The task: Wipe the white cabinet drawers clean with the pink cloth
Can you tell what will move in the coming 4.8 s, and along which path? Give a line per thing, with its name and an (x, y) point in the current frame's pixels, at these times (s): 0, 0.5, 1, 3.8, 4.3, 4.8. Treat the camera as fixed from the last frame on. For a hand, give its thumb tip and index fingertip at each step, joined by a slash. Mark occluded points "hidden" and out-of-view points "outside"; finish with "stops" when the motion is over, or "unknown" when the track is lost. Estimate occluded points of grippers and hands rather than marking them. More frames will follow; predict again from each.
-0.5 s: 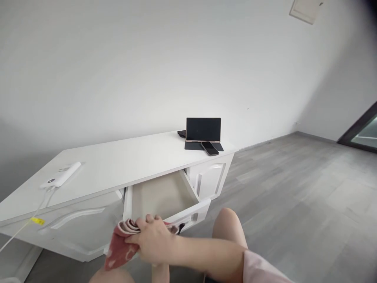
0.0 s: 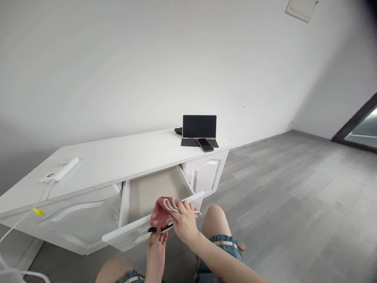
pink cloth: (164, 211) (196, 208) (193, 215) hidden (130, 248) (170, 226)
left hand: (157, 225)/(158, 227) (159, 230)/(158, 227) (159, 229)/(159, 226) (154, 243)/(154, 234) (165, 257)/(162, 247) (155, 231)/(155, 232)
right hand: (172, 215)/(164, 203) (195, 213)/(196, 207) (183, 216)/(188, 216) unknown

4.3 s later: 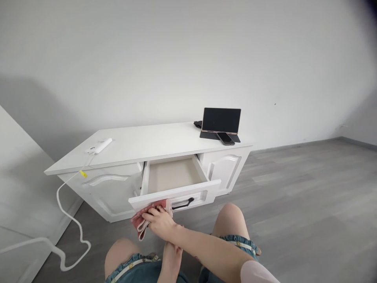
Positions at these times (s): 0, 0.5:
pink cloth: (147, 216) (183, 208)
left hand: (176, 232)/(174, 223) (170, 207)/(170, 207)
right hand: (147, 226)/(150, 225) (171, 224)/(171, 223)

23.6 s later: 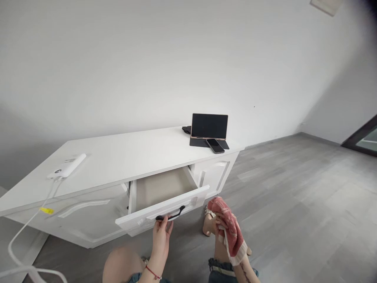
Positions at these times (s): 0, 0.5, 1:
pink cloth: hidden (242, 215) (210, 180)
white drawer with black handle: (164, 197) (166, 207) (165, 205)
left hand: (166, 217)/(164, 222) (171, 233)/(165, 239) (167, 236)/(164, 237)

